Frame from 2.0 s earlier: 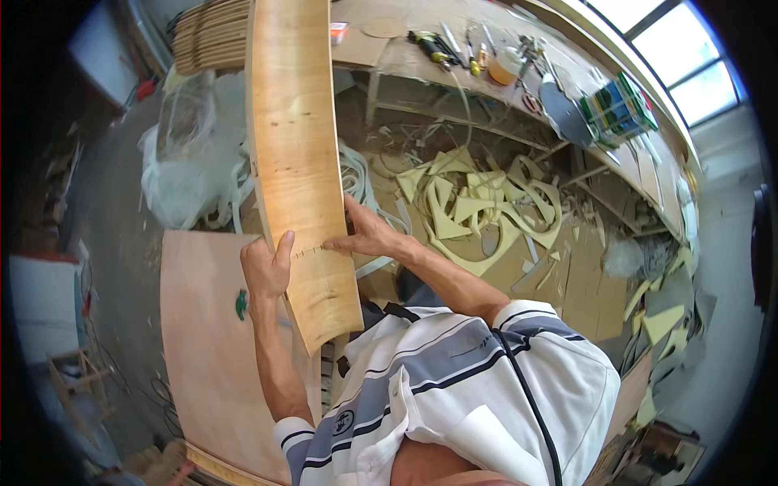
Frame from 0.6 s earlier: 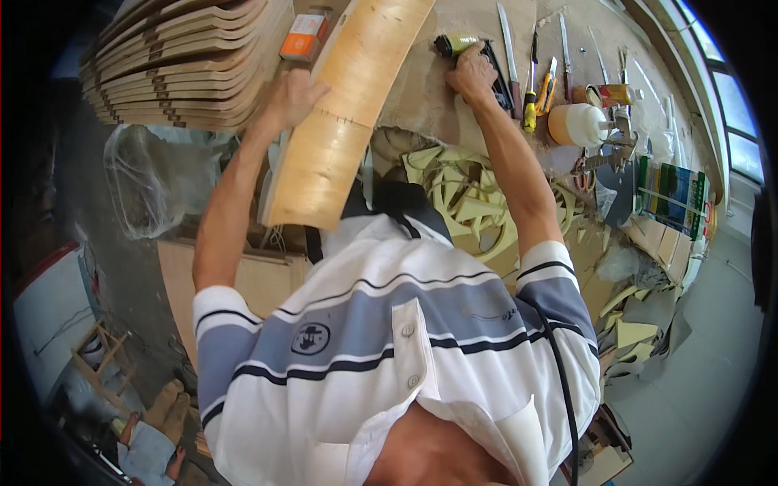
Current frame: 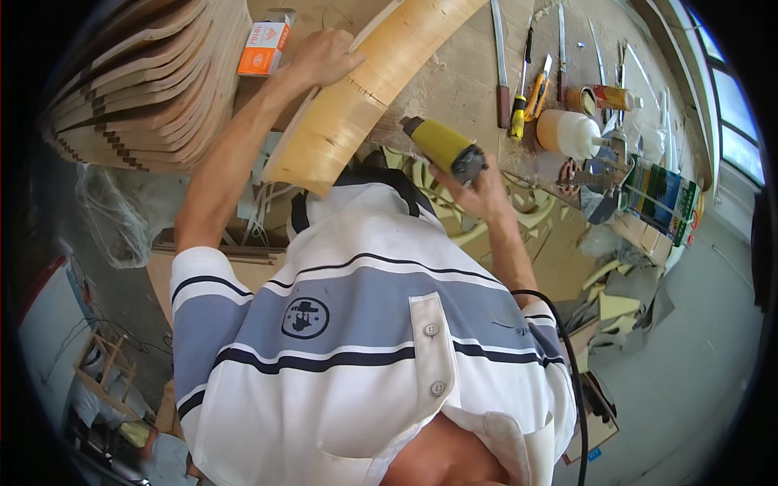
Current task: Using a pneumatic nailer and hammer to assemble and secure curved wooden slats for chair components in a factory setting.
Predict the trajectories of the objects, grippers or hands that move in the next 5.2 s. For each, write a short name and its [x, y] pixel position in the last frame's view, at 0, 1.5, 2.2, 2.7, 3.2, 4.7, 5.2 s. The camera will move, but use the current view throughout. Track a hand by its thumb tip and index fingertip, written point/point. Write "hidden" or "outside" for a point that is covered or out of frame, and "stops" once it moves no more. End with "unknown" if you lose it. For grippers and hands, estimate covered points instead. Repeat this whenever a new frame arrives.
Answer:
curved plywood slat with stapled seam: [387, 58] [397, 47] [393, 45] [394, 43] [410, 39] [421, 44] [426, 40]
yellow pneumatic nailer: [445, 148] [388, 80] [385, 75] [386, 71] [442, 77] [374, 19] [372, 24]
left hand: [361, 56]/[339, 56] [368, 37]/[363, 34] [372, 32]/[361, 33] [372, 34]/[362, 36] [376, 32]/[356, 27] [454, 2]/outside [470, 1]/[461, 0]
right hand: [437, 174]/[440, 153] [402, 124]/[406, 112] [400, 116]/[404, 104] [401, 115]/[404, 109] [440, 119]/[444, 99] [391, 68]/[395, 57] [392, 72]/[394, 60]

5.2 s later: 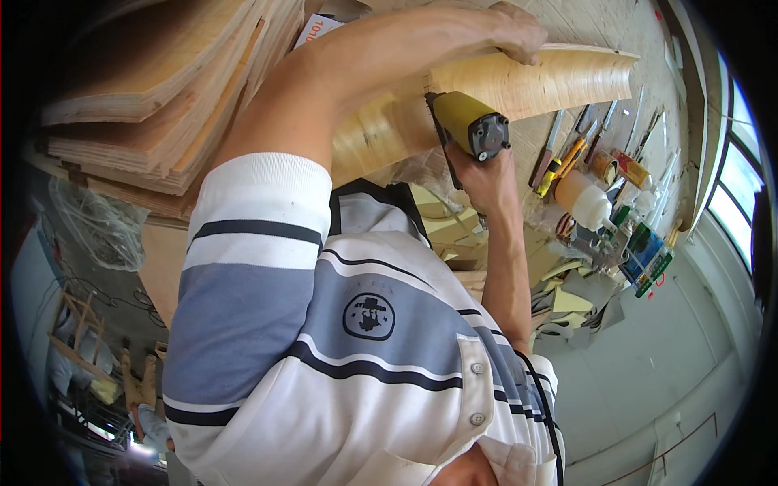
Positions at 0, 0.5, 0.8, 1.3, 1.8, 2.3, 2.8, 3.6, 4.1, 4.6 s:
curved plywood slat with stapled seam: [474, 78] [474, 82] [476, 85] [482, 84] [506, 80] [642, 82] [391, 92] [381, 112] [381, 120] [409, 105]
yellow pneumatic nailer: [469, 124] [472, 132] [473, 138] [485, 142] [563, 254] [571, 272] [564, 226] [544, 158] [522, 120] [512, 131]
left hand: [537, 55]/[528, 51] [528, 56]/[521, 49] [529, 63]/[522, 53] [531, 62]/[521, 43] [572, 57]/[553, 35] [685, 49]/[634, 1] [435, 162]/[417, 116] [403, 124]/[403, 150] [427, 145]/[442, 175] [404, 92]/[369, 68]
right hand: [452, 148]/[455, 128] [456, 151]/[457, 134] [456, 157]/[457, 137] [470, 161]/[474, 139] [544, 250]/[551, 245] [556, 271]/[564, 262] [543, 232]/[550, 222] [525, 171]/[533, 151] [508, 142]/[511, 129] [503, 150]/[505, 140]

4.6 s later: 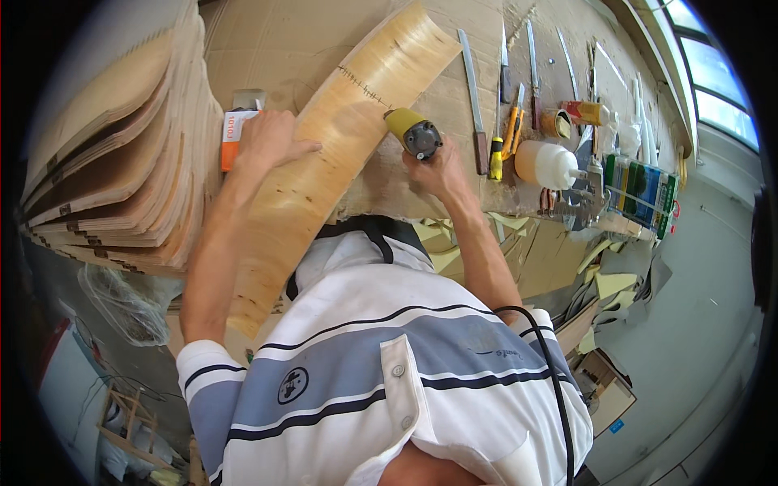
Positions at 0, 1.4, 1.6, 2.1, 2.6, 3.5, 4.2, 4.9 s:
curved plywood slat with stapled seam: [322, 152] [353, 161] [353, 161] [353, 159] [352, 159] [353, 156] [348, 159] [333, 159]
yellow pneumatic nailer: [413, 132] [447, 136] [450, 134] [450, 136] [445, 133] [446, 128] [454, 120] [463, 114]
left hand: [313, 143]/[281, 136] [339, 152]/[324, 148] [337, 152]/[322, 148] [338, 150]/[322, 146] [337, 147]/[318, 143] [337, 147]/[318, 141] [335, 144]/[313, 135] [317, 152]/[287, 161]
right hand: [412, 152]/[413, 143] [444, 159]/[441, 146] [445, 160]/[441, 144] [445, 160]/[439, 144] [439, 158]/[436, 140] [441, 149]/[435, 134] [448, 145]/[449, 139] [458, 137]/[477, 123]

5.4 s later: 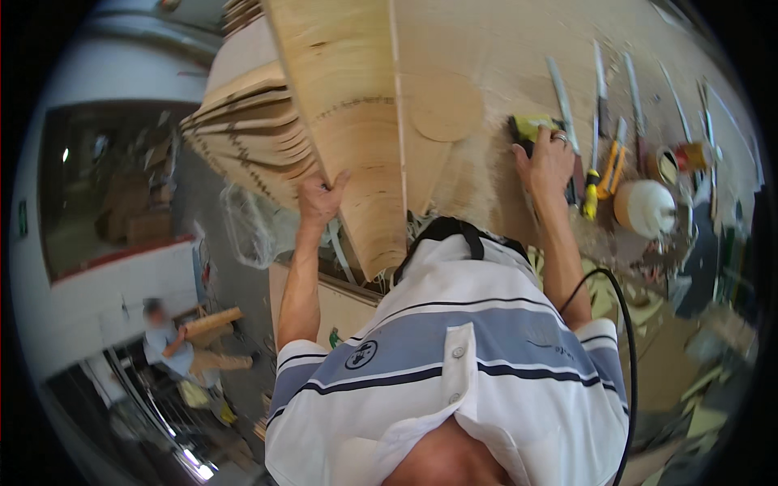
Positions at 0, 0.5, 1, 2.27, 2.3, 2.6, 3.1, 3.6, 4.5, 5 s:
curved plywood slat with stapled seam: [344, 67] [273, 132] [239, 263] [287, 363] [287, 364] [300, 367] [332, 399] [355, 383] [352, 424] [345, 405]
yellow pneumatic nailer: [535, 134] [538, 157] [538, 157] [538, 157] [538, 157] hidden hidden hidden hidden hidden
left hand: [349, 170]/[343, 173] [301, 221]/[296, 218] [264, 265]/[273, 262] [266, 391]/[272, 382] [269, 392]/[275, 383] [285, 398]/[297, 388] [328, 419]/[335, 411] [379, 408]/[385, 407] [360, 432]/[367, 428] [413, 425]/[414, 419]
right hand: [519, 147]/[541, 131] [329, 188]/[335, 176] [243, 258]/[258, 246] [376, 265]/[380, 255] [374, 264]/[378, 253] [378, 263]/[382, 255] [357, 306]/[365, 295] [304, 325]/[309, 322] [317, 401]/[318, 395] [337, 387]/[332, 379]

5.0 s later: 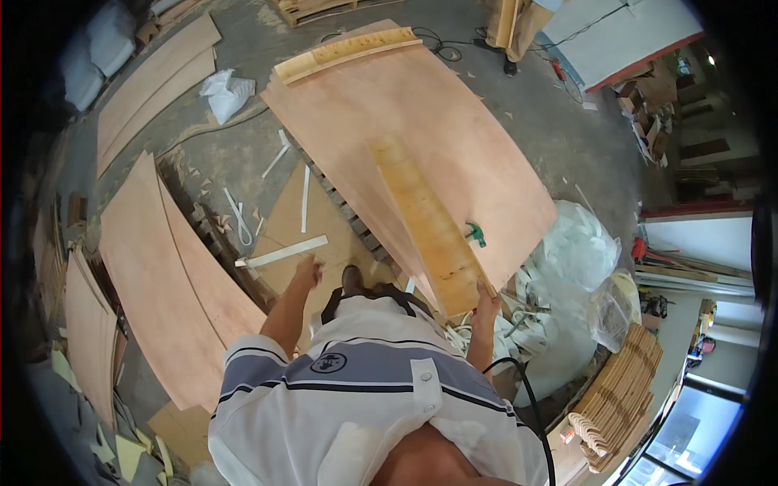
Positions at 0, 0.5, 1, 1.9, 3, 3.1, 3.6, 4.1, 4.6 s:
curved plywood slat with stapled seam: [425, 225] [428, 206] [407, 168] [392, 107] [374, 109] [374, 109] [362, 104] [373, 120] [366, 156]
left hand: [310, 252]/[323, 263] [272, 309]/[283, 314] [256, 218]/[258, 228] [254, 222]/[261, 237] [254, 224]/[257, 238] [256, 224]/[258, 239] [260, 220]/[264, 236] [256, 225]/[261, 239] [358, 153]/[369, 178]
right hand: [481, 285]/[487, 278] [481, 254]/[478, 254] [472, 206]/[472, 204] [458, 114]/[450, 116] [437, 104]/[437, 108] [437, 104]/[437, 109] [417, 97]/[421, 100] [422, 124]/[435, 128] [363, 130]/[375, 122]

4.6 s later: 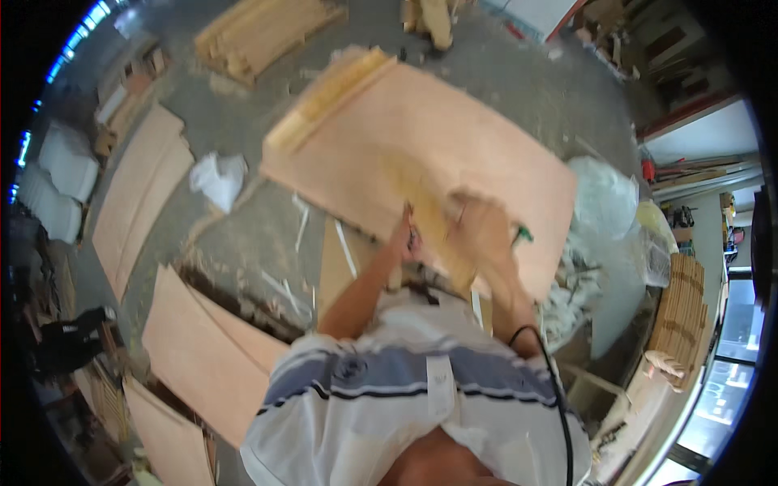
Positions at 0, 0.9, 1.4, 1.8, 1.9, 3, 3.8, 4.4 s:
curved plywood slat with stapled seam: [432, 219] [417, 5] outside outside outside [369, 143] [308, 115] [314, 225]
left hand: [407, 209]/[425, 228] [473, 49]/[474, 58] [398, 6]/[397, 21] [303, 64]/[312, 79] [297, 78]/[307, 94] [280, 197]/[248, 219] [247, 194]/[228, 222] [286, 227]/[270, 252]
right hand: [449, 214]/[454, 200] [471, 262]/[463, 253] [432, 244]/[422, 253] [412, 252]/[408, 261] [411, 257]/[406, 262] [481, 108]/[419, 90] [377, 72]/[336, 76] [349, 176]/[343, 180]

